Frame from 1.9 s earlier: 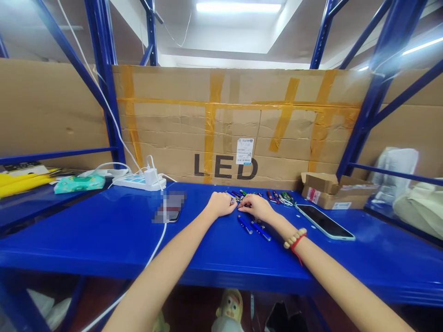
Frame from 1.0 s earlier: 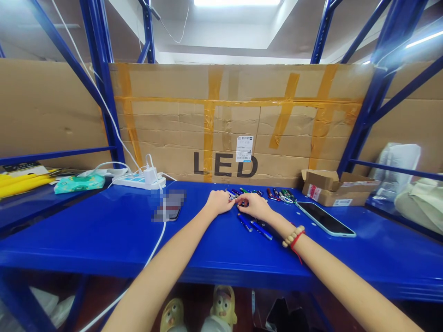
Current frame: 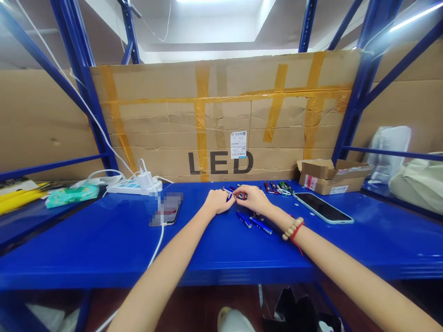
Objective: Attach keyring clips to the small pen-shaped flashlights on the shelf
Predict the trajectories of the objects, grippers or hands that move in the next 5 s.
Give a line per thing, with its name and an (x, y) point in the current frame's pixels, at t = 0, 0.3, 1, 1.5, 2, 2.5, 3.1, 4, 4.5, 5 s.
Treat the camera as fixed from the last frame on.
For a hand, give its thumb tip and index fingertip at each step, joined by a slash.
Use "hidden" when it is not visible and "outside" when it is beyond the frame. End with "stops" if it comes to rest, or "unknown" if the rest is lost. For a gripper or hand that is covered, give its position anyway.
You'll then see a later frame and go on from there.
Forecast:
left hand: (233, 196)/(226, 202) (234, 199)/(229, 202) (234, 197)/(229, 201) (231, 198)/(228, 200) (231, 197)/(228, 199) (232, 197)/(228, 199) (223, 193)/(218, 197) (233, 198)/(228, 202) (233, 200)/(229, 203) (232, 196)/(226, 198)
right hand: (238, 199)/(233, 196) (237, 195)/(232, 191) (238, 195)/(231, 189) (233, 198)/(228, 193) (233, 197)/(228, 190) (233, 196)/(227, 191) (235, 199)/(227, 200) (233, 206)/(233, 203) (234, 195)/(233, 196) (230, 193)/(228, 194)

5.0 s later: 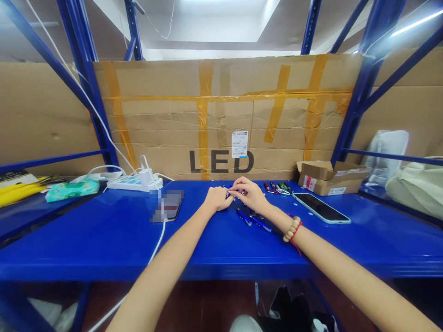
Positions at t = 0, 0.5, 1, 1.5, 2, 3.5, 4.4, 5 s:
small blue pen-shaped flashlight: (228, 195) (223, 190) (217, 188) (218, 188) (221, 189) (230, 197) stops
left hand: (232, 194)/(226, 197) (226, 188)/(220, 194) (219, 185)/(214, 193) (221, 185)/(215, 194) (224, 185)/(218, 194) (234, 197)/(226, 202) (235, 201)/(229, 204) (236, 196)/(228, 201)
right hand: (231, 192)/(229, 192) (241, 184)/(236, 183) (256, 183)/(243, 181) (246, 195)/(242, 193) (245, 199)/(244, 196) (244, 198)/(240, 197) (238, 187)/(235, 188) (236, 188)/(234, 188)

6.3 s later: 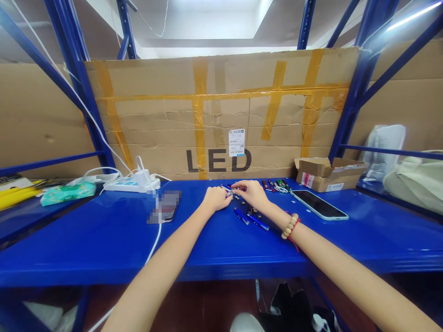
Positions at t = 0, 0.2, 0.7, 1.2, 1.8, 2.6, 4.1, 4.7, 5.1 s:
left hand: (232, 194)/(223, 198) (231, 195)/(224, 198) (232, 192)/(224, 197) (232, 193)/(224, 196) (232, 198)/(228, 200) (229, 190)/(221, 196) (224, 189)/(217, 196) (228, 190)/(221, 197) (228, 186)/(222, 195)
right hand: (233, 190)/(231, 188) (233, 190)/(231, 185) (233, 188)/(231, 186) (230, 190)/(227, 189) (229, 196)/(232, 199) (247, 177)/(246, 180) (245, 195)/(243, 190) (247, 195)/(248, 199) (240, 184)/(240, 187)

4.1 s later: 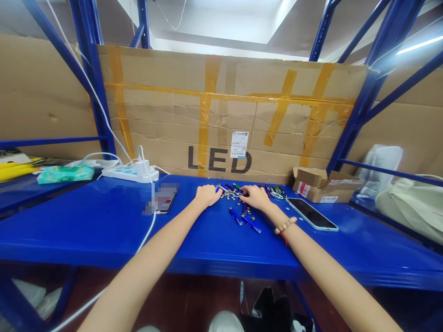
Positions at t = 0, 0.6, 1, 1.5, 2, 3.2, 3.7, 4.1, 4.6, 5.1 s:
left hand: (221, 188)/(214, 194) (226, 190)/(217, 196) (226, 185)/(218, 194) (230, 186)/(225, 191) (228, 184)/(223, 194) (227, 188)/(225, 193) (228, 190)/(224, 197) (229, 190)/(224, 197) stops
right hand: (241, 196)/(240, 191) (243, 197)/(244, 201) (237, 185)/(237, 188) (233, 185)/(233, 189) (236, 182)/(235, 186) (230, 191)/(228, 186) (231, 194)/(230, 192) (231, 195)/(232, 194) (231, 193)/(233, 196) (229, 190)/(226, 184)

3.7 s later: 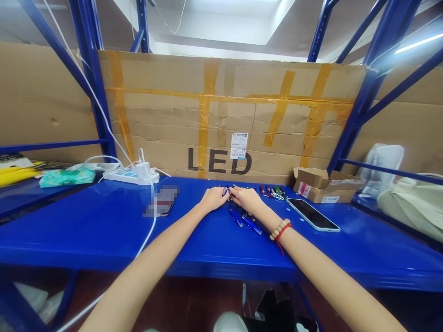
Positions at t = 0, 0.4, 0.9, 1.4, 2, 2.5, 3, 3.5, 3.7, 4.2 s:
left hand: (229, 191)/(224, 199) (230, 191)/(225, 198) (230, 190)/(227, 196) (227, 186)/(225, 195) (230, 188)/(227, 191) (229, 187)/(226, 189) (229, 186)/(226, 188) (228, 186)/(224, 189) (228, 186)/(224, 190) (226, 186)/(222, 194)

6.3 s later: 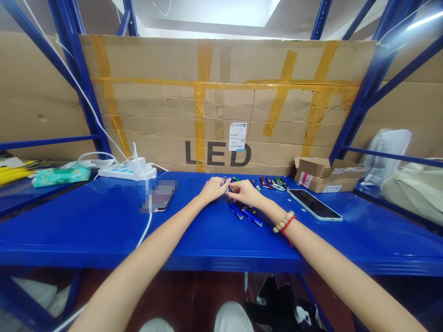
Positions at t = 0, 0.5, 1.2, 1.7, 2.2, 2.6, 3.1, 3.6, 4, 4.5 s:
left hand: (230, 179)/(224, 192) (230, 182)/(224, 194) (227, 179)/(221, 191) (228, 179)/(224, 190) (228, 178)/(223, 185) (229, 181)/(226, 188) (227, 178)/(223, 186) (223, 186)/(219, 188) (220, 188)/(218, 188) (223, 190)/(220, 189)
right hand: (227, 193)/(228, 197) (230, 195)/(234, 200) (229, 192)/(232, 199) (232, 187)/(227, 185) (231, 189)/(231, 192) (230, 191)/(234, 197) (229, 186)/(234, 193) (227, 182)/(230, 189) (229, 186)/(232, 193) (225, 191)/(222, 182)

